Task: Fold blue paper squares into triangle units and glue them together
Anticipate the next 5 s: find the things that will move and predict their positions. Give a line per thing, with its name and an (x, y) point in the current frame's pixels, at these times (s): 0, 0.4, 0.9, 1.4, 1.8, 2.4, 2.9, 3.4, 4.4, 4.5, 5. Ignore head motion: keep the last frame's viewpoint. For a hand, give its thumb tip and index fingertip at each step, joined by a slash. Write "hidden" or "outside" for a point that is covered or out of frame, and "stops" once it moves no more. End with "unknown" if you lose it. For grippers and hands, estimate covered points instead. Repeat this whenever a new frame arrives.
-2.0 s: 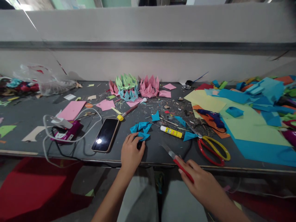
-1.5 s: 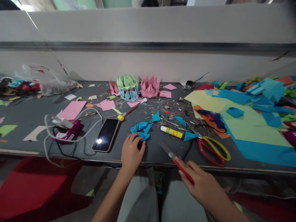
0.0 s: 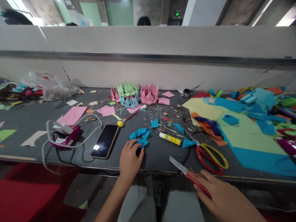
red utility knife: (191, 177) (176, 163) (195, 180) (186, 184) (189, 184) (196, 186) (207, 189) (191, 182) (181, 161) (182, 158) (199, 164)
yellow and white glue stick: (170, 139) (170, 139) (170, 139) (170, 139) (170, 139) (170, 139) (168, 135) (154, 144) (154, 151) (160, 157) (176, 163)
left hand: (142, 148)/(143, 145) (142, 148)/(143, 145) (140, 147)/(139, 140) (176, 174)/(179, 174) (159, 161)/(158, 171) (169, 146)/(171, 142) (184, 143)/(176, 142) (152, 149)/(156, 139) (157, 154)/(155, 148) (157, 158)/(159, 155) (169, 175)/(166, 169)
right hand: (197, 181)/(185, 171) (180, 171)/(172, 162) (197, 176)/(185, 169) (191, 176)/(177, 170) (194, 179)/(182, 174) (202, 184)/(190, 184) (214, 192)/(200, 188) (194, 193)/(185, 179) (172, 166)/(172, 160) (166, 162)/(168, 159) (179, 161)/(181, 161)

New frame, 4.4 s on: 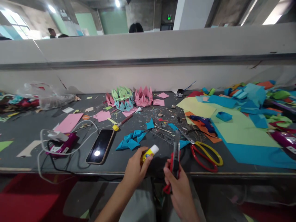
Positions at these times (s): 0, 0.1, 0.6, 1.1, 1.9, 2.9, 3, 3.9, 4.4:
red utility knife: (175, 162) (174, 159) (191, 164) (194, 167) hidden (171, 167) (171, 167) (171, 168) (170, 165)
yellow and white glue stick: (149, 154) (154, 159) (170, 164) (171, 170) (149, 149) (152, 150) stops
left hand: (150, 157)/(150, 151) (150, 160)/(153, 157) (163, 177)/(161, 172) (158, 170)/(164, 192) (147, 149)/(148, 147) (150, 153)/(151, 148) stops
right hand: (165, 167)/(167, 162) (159, 164)/(162, 161) (171, 162)/(174, 162) (175, 166)/(176, 168) unknown

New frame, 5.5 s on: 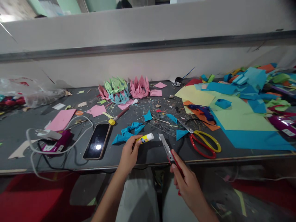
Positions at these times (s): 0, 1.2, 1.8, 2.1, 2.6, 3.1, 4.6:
red utility knife: hidden (176, 160) (174, 140) (172, 155) (165, 151) (164, 151) (171, 146)
left hand: (139, 140)/(142, 137) (139, 140)/(142, 137) (140, 141)/(142, 138) (143, 142)/(145, 138) (143, 141)/(144, 139) (145, 142)/(144, 138) (139, 141)/(140, 136)

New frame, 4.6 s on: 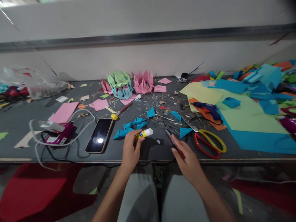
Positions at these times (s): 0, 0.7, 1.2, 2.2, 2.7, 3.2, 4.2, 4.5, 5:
red utility knife: (174, 143) (166, 150) (163, 149) (163, 151) (167, 149) (171, 147) (169, 150) (169, 152) (167, 149)
left hand: (142, 137)/(142, 132) (144, 141)/(145, 141) (143, 144)/(145, 145) (143, 144)/(145, 147) (143, 139)/(143, 136) (143, 137)/(144, 134) (144, 138)/(143, 129) (145, 138)/(145, 132) (144, 140)/(143, 134)
right hand: (174, 148)/(171, 135) (169, 156)/(163, 142) (166, 154)/(160, 140) (164, 157)/(158, 143) (167, 154)/(165, 140) (172, 152)/(170, 139) (170, 156)/(168, 143) (171, 159)/(168, 147) (169, 155)/(165, 145)

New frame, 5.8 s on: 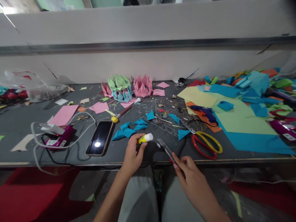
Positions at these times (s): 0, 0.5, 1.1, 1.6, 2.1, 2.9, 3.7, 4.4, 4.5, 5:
red utility knife: (172, 157) (180, 166) (172, 157) (166, 155) (166, 157) (165, 155) stops
right hand: (175, 164)/(171, 154) (181, 163)/(177, 153) (173, 162)/(170, 150) (168, 164)/(163, 150) (169, 162)/(163, 149) (167, 162)/(163, 150) (166, 164)/(162, 151) (168, 164)/(162, 151) (168, 164)/(162, 151) (165, 160)/(160, 148)

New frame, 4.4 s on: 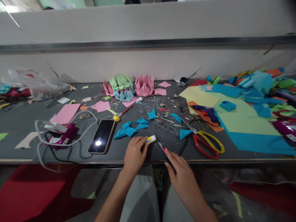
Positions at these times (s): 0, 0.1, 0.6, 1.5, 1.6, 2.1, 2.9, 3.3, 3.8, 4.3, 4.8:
red utility knife: (166, 155) (167, 155) (165, 153) (177, 162) (178, 163) (175, 170) (164, 177) (174, 174) (174, 170) (169, 171) (169, 173)
yellow and white glue stick: (148, 140) (148, 140) (148, 140) (148, 140) (148, 140) (149, 142) (146, 140) (147, 141) (151, 145) (153, 147) (153, 147)
left hand: (148, 142)/(149, 137) (148, 143)/(149, 137) (148, 143)/(150, 137) (148, 142)/(148, 137) (148, 142)/(148, 137) (146, 145)/(149, 139) (143, 142)/(146, 138) (143, 144)/(146, 139) (147, 147)/(150, 141) (150, 150)/(155, 144) (149, 150)/(154, 143)
right hand: (170, 162)/(163, 150) (170, 162)/(163, 150) (167, 159)/(161, 147) (178, 169)/(174, 156) (180, 169)/(177, 156) (176, 161)/(169, 151) (167, 172)/(162, 160) (177, 168)/(169, 157) (177, 165)/(167, 156) (172, 166)/(166, 156) (171, 168)/(165, 157)

